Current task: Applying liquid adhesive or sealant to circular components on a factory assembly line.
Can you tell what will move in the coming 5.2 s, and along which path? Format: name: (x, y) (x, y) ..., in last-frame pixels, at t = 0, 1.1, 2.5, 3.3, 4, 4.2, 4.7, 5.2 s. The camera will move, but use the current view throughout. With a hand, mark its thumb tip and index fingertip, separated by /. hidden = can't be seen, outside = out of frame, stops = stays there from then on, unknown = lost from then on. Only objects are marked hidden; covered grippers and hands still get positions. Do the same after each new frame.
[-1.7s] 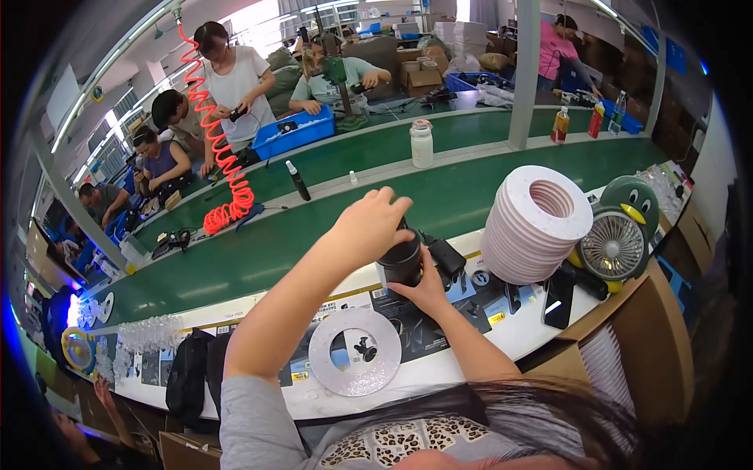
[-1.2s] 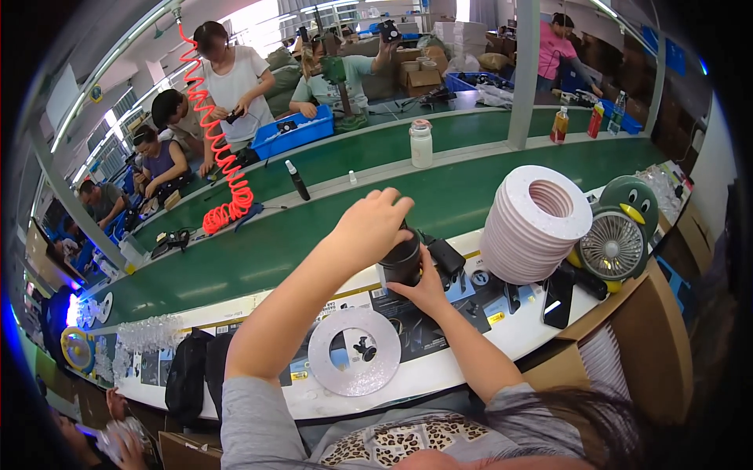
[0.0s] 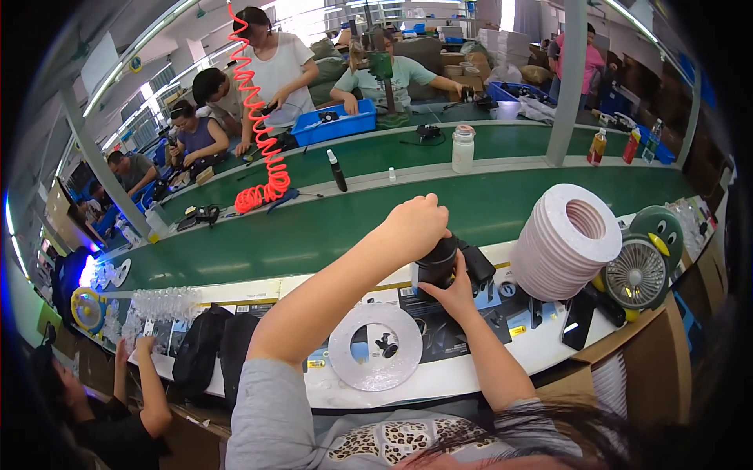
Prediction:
large black bottle: (435, 260) (435, 253) (418, 151) stops
black glue squeeze bottle: (478, 263) (478, 263) (478, 263) (478, 254) (469, 243) (452, 255) (393, 270) (373, 278)
left hand: (446, 237)/(431, 224) (319, 286)/(316, 275) (326, 289)/(325, 278) (327, 286)/(325, 274) stops
right hand: (421, 287)/(452, 245) (424, 280)/(450, 242) (439, 178)/(443, 169) (478, 265)/(497, 257) (495, 230)/(485, 233) (478, 233)/(467, 238) (425, 228)/(412, 246) (401, 239)/(390, 259)

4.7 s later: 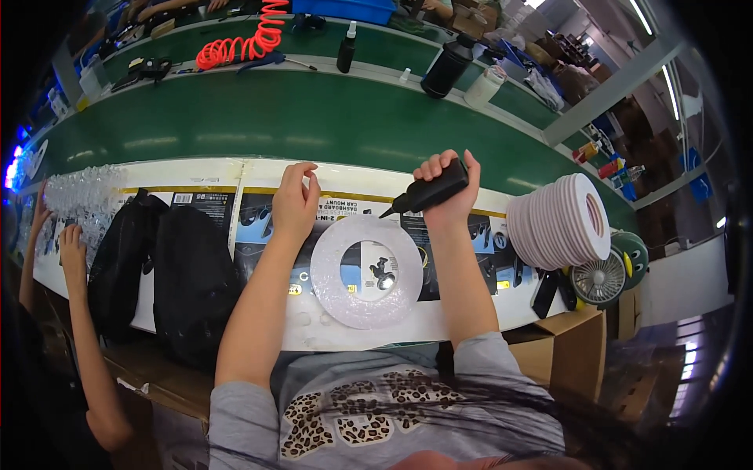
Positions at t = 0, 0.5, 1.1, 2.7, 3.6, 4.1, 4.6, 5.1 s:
black glue squeeze bottle: (433, 189) (412, 193) (408, 192) (405, 202) (436, 204) (433, 214) (429, 217) (405, 240)
right hand: (468, 153)/(448, 167) (441, 154)/(419, 173) (437, 152)/(415, 174) (430, 156)/(412, 183) (464, 166)/(444, 186) (460, 173)/(440, 196) (454, 175)/(435, 199) (436, 188)/(414, 221)

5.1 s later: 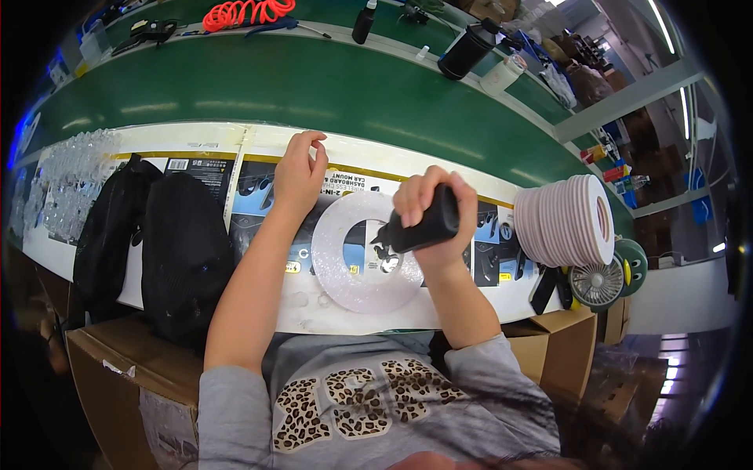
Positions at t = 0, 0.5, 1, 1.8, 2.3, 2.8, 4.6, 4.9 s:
black glue squeeze bottle: (421, 224) (370, 235) (380, 235) (370, 250) (362, 260) hidden (460, 179) (471, 196)
flat white ring: (368, 251) (368, 251) (368, 251) (368, 251) (368, 251) (368, 251) (354, 246) (344, 221)
left hand: (322, 150)/(322, 139) (323, 149)/(323, 137) (326, 148)/(325, 138) (326, 148)/(325, 137) (326, 148)/(325, 137) (326, 148)/(325, 138) (365, 321)/(377, 291) (360, 286)/(376, 260)
right hand: (460, 172)/(433, 205) (400, 181)/(375, 218) (408, 182)/(385, 218) unknown

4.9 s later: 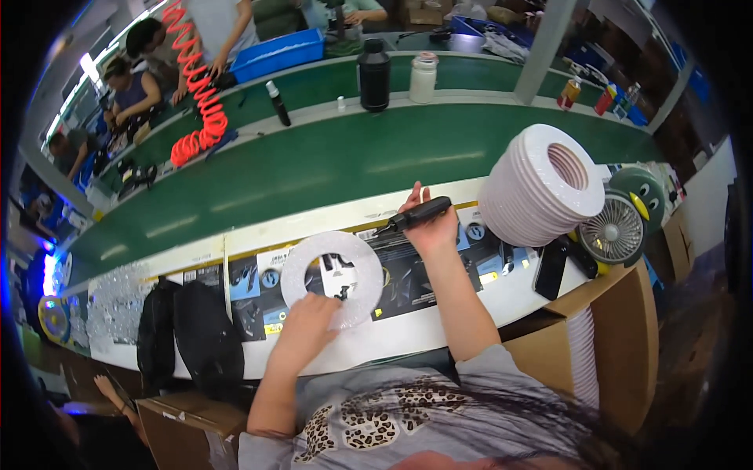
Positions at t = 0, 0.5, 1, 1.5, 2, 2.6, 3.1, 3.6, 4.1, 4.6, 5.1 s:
black glue squeeze bottle: (421, 214) (420, 213) (422, 210) (424, 208) (434, 217) (410, 242) (389, 270) (386, 275) (383, 277) (390, 279) (372, 290)
flat white ring: (332, 278) (287, 167) stops
small stack of white rings: (560, 172) (560, 172) (552, 167) (311, 148) (332, 283) (339, 281) stops
left hand: (334, 331)/(337, 307) (462, 190)/(487, 151) (533, 212)/(543, 190) (302, 245)/(311, 190) (314, 339)/(326, 312) (332, 301)/(324, 276) (281, 249)/(278, 239) stops
right hand: (442, 199)/(425, 187) (447, 198)/(428, 184) (453, 192)/(432, 174) (449, 199)/(436, 191) (454, 192)/(443, 195) (434, 201)/(417, 214) (422, 225)/(398, 249) (419, 230)/(395, 256) (415, 233)/(392, 259) (425, 233)/(399, 258) (399, 248)/(383, 277)

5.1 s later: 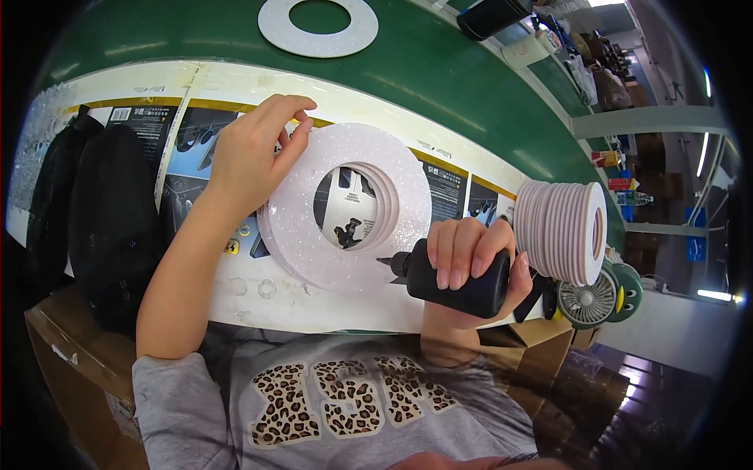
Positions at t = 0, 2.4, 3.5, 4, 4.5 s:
black glue squeeze bottle: (454, 277) (475, 289) (401, 315) (392, 310) (370, 307)
right hand: (529, 253)/(483, 272) (542, 272)/(505, 283) (496, 289)/(431, 313) (480, 280)/(422, 305) (465, 275)/(400, 301)

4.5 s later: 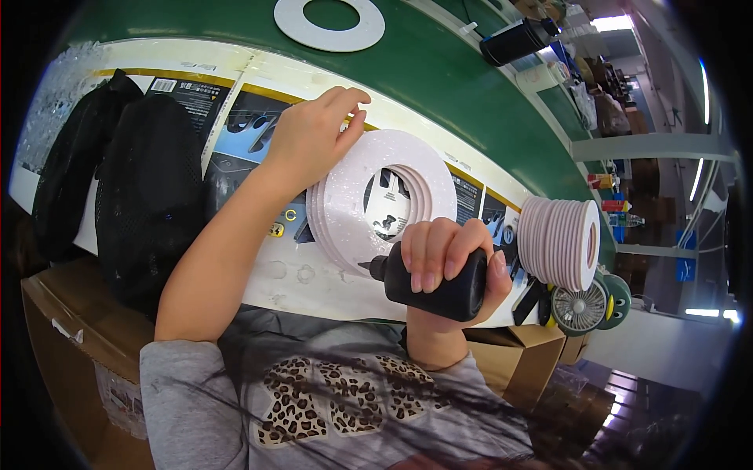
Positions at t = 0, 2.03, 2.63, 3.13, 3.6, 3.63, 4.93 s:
black glue squeeze bottle: (431, 281) (459, 260) (457, 256) (438, 210) (422, 199) (421, 198) (391, 181)
right hand: (506, 254)/(455, 276) (530, 238)/(486, 250) (523, 230)/(483, 244) (516, 176)/(470, 190) (495, 162)/(444, 175) (494, 162)/(443, 175) (462, 132)/(410, 152)

